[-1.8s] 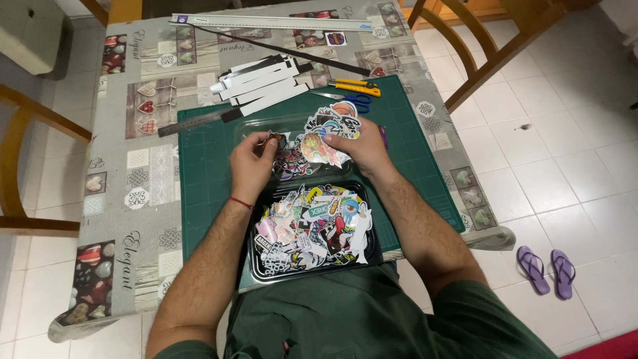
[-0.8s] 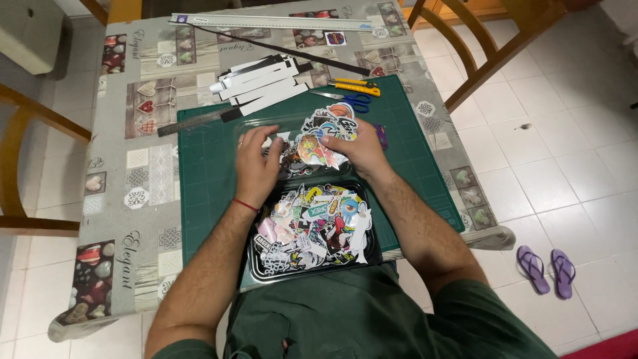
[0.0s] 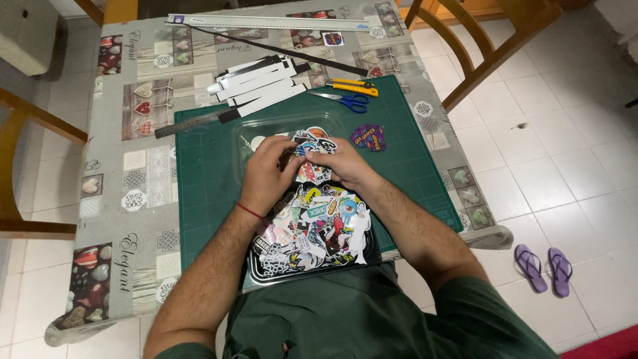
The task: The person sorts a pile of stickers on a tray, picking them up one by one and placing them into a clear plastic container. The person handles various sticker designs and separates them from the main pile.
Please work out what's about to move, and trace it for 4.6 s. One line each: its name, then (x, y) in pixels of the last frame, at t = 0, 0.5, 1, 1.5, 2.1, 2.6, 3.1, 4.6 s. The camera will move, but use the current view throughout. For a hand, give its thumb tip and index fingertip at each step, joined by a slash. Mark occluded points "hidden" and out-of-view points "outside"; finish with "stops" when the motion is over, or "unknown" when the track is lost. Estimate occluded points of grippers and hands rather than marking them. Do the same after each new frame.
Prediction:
bunch of assorted stickers: (314, 152) (313, 150) (319, 139) (320, 139) (324, 132) stops
red and blue lettered sticker: (307, 152) (298, 152) (273, 142) (284, 158) hidden hidden hidden hidden
orange and green cartoon sticker: (308, 171) (300, 168) (305, 157) (310, 165) (302, 169) (292, 168) (287, 160) hidden
left hand: (303, 159)/(295, 145) (280, 143)/(278, 143) (262, 140)/(252, 130) (274, 151)/(266, 135) (319, 180)/(310, 164) (305, 172)/(307, 167) (294, 152)/(290, 149) (284, 152)/(277, 139)
right hand: (305, 153)/(311, 152) (306, 151)/(312, 151) (316, 138)/(322, 138) (316, 135)/(322, 134) (323, 126)/(323, 124) (330, 123)/(330, 124) (322, 137)/(323, 132) (315, 142)/(322, 132)

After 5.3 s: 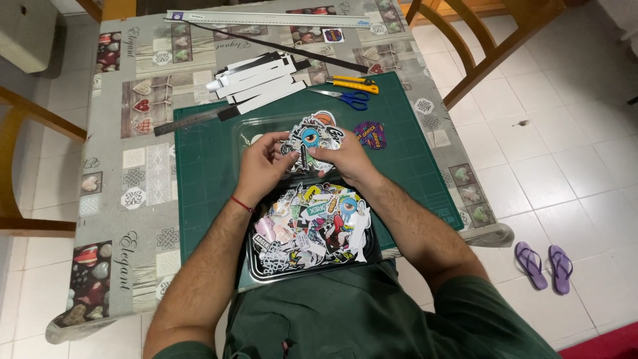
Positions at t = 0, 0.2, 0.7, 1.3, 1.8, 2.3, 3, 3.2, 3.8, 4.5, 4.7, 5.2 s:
bunch of assorted stickers: (315, 138) (319, 136) (323, 131) (316, 136) (317, 136) (318, 135) (332, 125) (334, 122) (333, 122) (332, 122) (329, 125) (316, 137)
blue eyeball sticker: (310, 138) (315, 133) (320, 127) (307, 135) (309, 133) (310, 134) (325, 121) (328, 119) (327, 119) (326, 118) (321, 123) (306, 138)
green hand sticker: hidden (311, 153) (310, 147) (298, 150) (297, 148) (297, 150) (284, 131) (288, 136) (300, 144) (300, 144) (300, 144) hidden
yellow smiley sun sticker: hidden hidden hidden hidden hidden hidden (316, 138) (318, 134) (317, 134) (316, 133) (312, 139) (301, 152)
left hand: (294, 155)/(286, 136) (289, 149)/(282, 131) (278, 141)/(281, 124) (303, 159)/(293, 134) (303, 155)/(293, 137) (288, 148)/(284, 133) (271, 138)/(275, 136) (274, 142)/(273, 135) (274, 141)/(273, 137) (261, 131)/(243, 117) (276, 134)/(269, 120) (305, 156)/(292, 132)
right hand: (304, 150)/(311, 138) (307, 146)/(315, 134) (313, 138)/(321, 129) (304, 149)/(316, 135) (306, 145)/(317, 134) (305, 146)/(316, 135) (318, 134)/(330, 126) (320, 131)/(332, 123) (319, 131)/(331, 124) (319, 130)/(330, 124) (314, 136)/(325, 128) (304, 151)/(317, 136)

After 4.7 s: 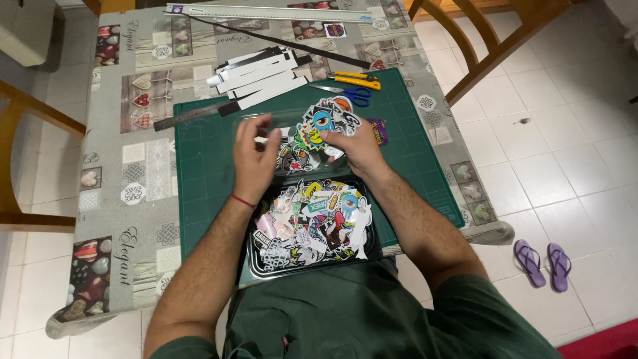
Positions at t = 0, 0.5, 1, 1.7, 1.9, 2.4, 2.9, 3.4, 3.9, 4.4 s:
bunch of assorted stickers: (331, 122) (319, 133) (323, 130) (317, 139) (317, 137) (318, 136) (320, 134) (324, 131) (327, 127) (327, 126)
blue eyeball sticker: (323, 120) (308, 134) (292, 127) hidden hidden hidden hidden hidden hidden hidden
yellow smiley sun sticker: (314, 136) (303, 148) (310, 142) (308, 143) (306, 143) (303, 142) (303, 142) (300, 146) (289, 132) (279, 132)
black and yellow sticker: hidden hidden hidden (310, 126) (308, 126) (306, 124) (307, 124) (311, 132) (316, 153) (306, 160)
left hand: (278, 130)/(270, 116) (307, 153)/(294, 128) (282, 136)/(276, 122) (285, 136)/(287, 126) (304, 150)/(287, 129) (299, 148)/(290, 128) (292, 144)/(289, 129) (288, 140)/(288, 135) (272, 131)/(271, 128) (266, 134)/(259, 125)
right hand: (316, 132)/(327, 124) (306, 147)/(319, 132) (308, 144)/(320, 131) (315, 127)/(316, 136) (313, 141)/(315, 138) (307, 145)/(314, 136) (313, 132)/(316, 133) (314, 135)/(317, 132) (317, 130)/(322, 126) (320, 129)/(324, 127)

